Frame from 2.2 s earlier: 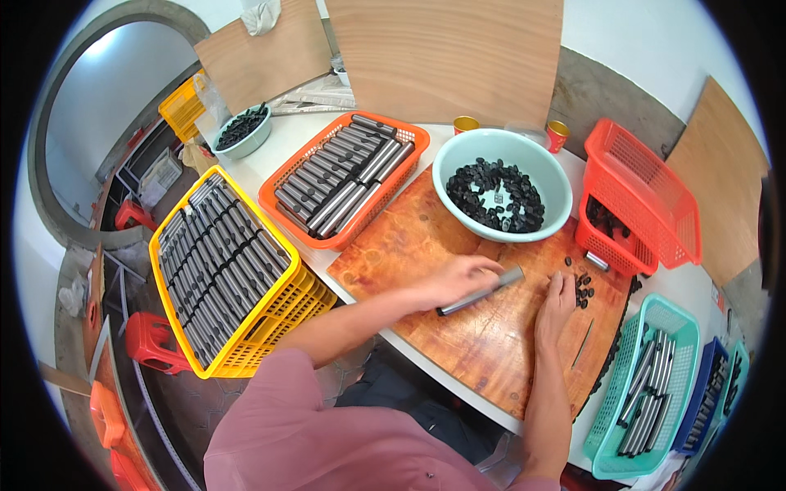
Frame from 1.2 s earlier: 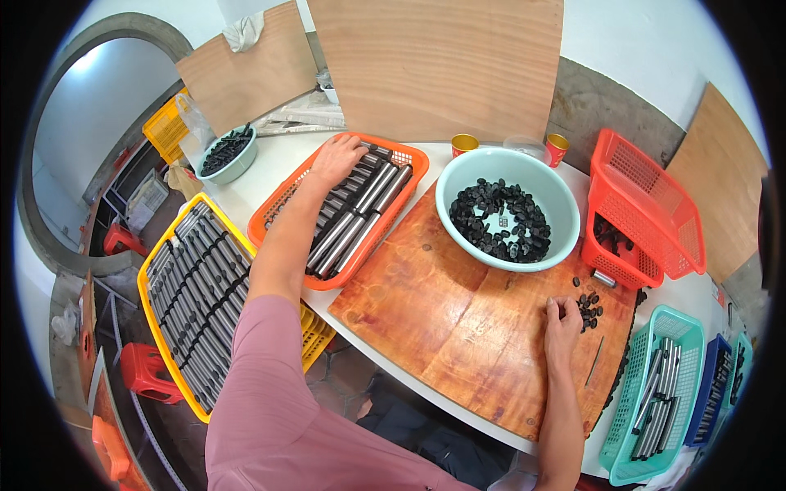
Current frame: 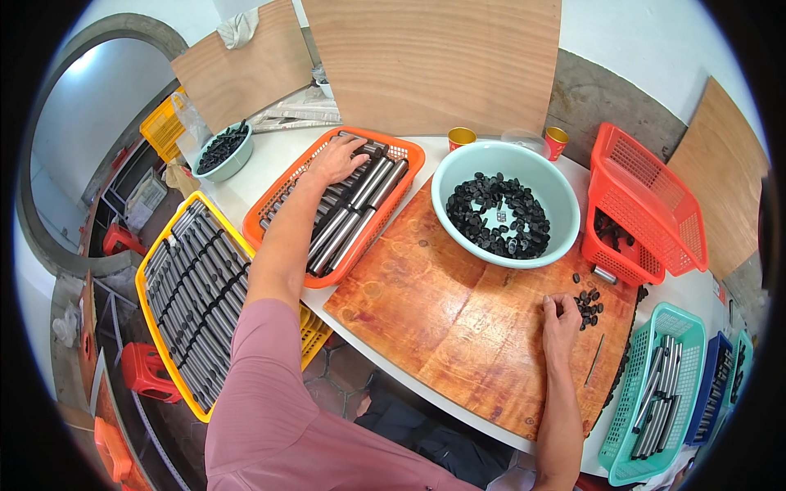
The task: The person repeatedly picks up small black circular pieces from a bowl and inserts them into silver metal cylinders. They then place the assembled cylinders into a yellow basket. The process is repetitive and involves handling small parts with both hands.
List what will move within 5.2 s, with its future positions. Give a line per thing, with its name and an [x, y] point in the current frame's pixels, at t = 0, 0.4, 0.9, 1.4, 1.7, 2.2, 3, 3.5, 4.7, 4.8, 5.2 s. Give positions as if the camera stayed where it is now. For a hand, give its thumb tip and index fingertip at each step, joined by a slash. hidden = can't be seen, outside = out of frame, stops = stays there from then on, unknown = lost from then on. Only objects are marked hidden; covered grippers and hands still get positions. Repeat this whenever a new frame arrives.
left hand: [366, 156]/[363, 139] [377, 155]/[367, 136] [386, 146]/[364, 134] [380, 137]/[362, 126] [348, 139]/[345, 133] [349, 121]/[347, 123] [549, 291]/[559, 283] [548, 284]/[552, 280] [561, 309]/[569, 306] [558, 302]/[565, 301] [557, 302]/[564, 300]
right hand: [548, 298]/[549, 305] [548, 297]/[549, 305] [549, 298]/[550, 304] [547, 298]/[549, 305] [546, 299]/[548, 304] [544, 298]/[544, 300] [645, 350]/[646, 345] [642, 384]/[648, 382] [554, 344]/[553, 341] [571, 339]/[572, 339] [590, 317]/[591, 313]

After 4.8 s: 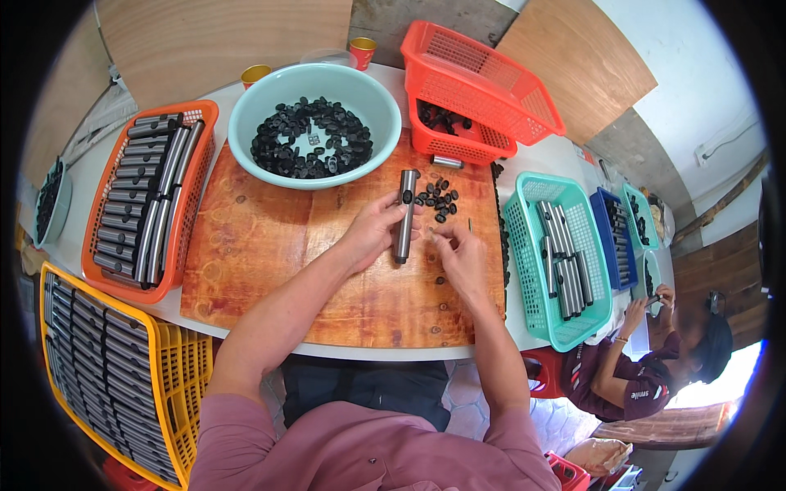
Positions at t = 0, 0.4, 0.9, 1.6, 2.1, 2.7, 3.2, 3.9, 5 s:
silver metal cylinder with black end: [405, 216] [404, 217] [397, 212] [397, 214] [400, 215] [401, 215] [399, 219] [391, 234] [393, 218]
small black oval button piece: hidden hidden [418, 203] [421, 216] [419, 222] [420, 222] [419, 223] [415, 219] [413, 217]
left hand: [406, 205]/[414, 200] [405, 204]/[412, 200] [399, 199]/[406, 195] [400, 200]/[409, 198] [400, 199]/[408, 195] [407, 208]/[412, 194] [411, 228]/[421, 213] [391, 200]/[400, 225] [382, 158]/[403, 183]
right hand: [437, 236]/[438, 235] [448, 207]/[448, 203] [424, 209]/[425, 197] [421, 220]/[422, 212] [421, 226]/[424, 217] [420, 229]/[424, 217] [419, 229]/[423, 217] [413, 225]/[419, 215] [413, 224]/[419, 213]

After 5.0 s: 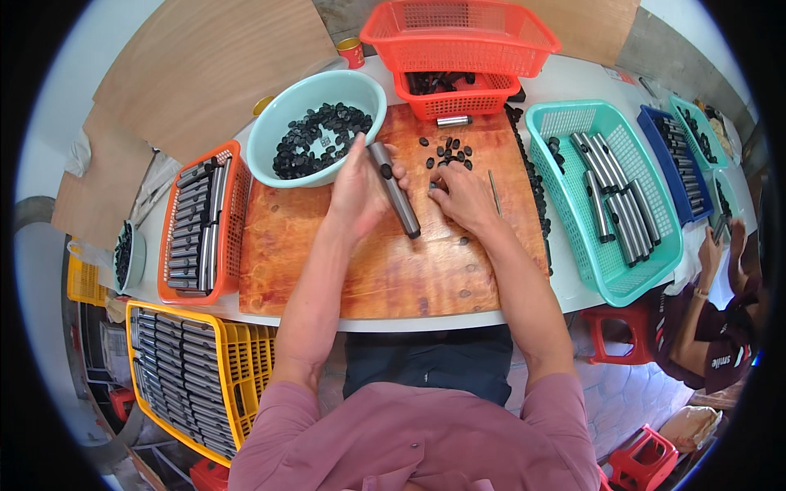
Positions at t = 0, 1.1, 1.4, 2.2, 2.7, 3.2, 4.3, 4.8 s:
silver metal cylinder with black end: [394, 190] [414, 201] [415, 201] [411, 201] [402, 207] [410, 204] [423, 205] [417, 209]
left hand: [365, 139]/[393, 155] [396, 161]/[413, 167] [399, 160]/[417, 166] [397, 164]/[423, 160] [391, 190]/[416, 180] [396, 176]/[426, 169] [415, 176]/[431, 164] [420, 179]/[436, 175]

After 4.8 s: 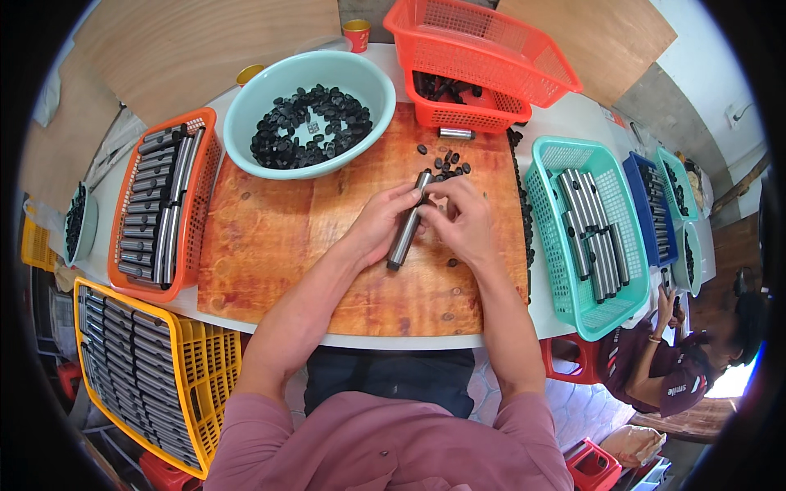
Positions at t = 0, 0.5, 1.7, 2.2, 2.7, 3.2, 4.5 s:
left hand: [417, 190]/[433, 187] [422, 200]/[433, 197] [421, 200]/[429, 214] [428, 203]/[435, 214] [424, 200]/[436, 213] [417, 191]/[434, 188] [414, 186]/[431, 187]
right hand: [427, 204]/[434, 188] [434, 194]/[433, 187] [432, 194]/[431, 183] [437, 191]/[434, 179] [440, 189]/[436, 178] [429, 204]/[434, 187] [422, 205]/[431, 187]

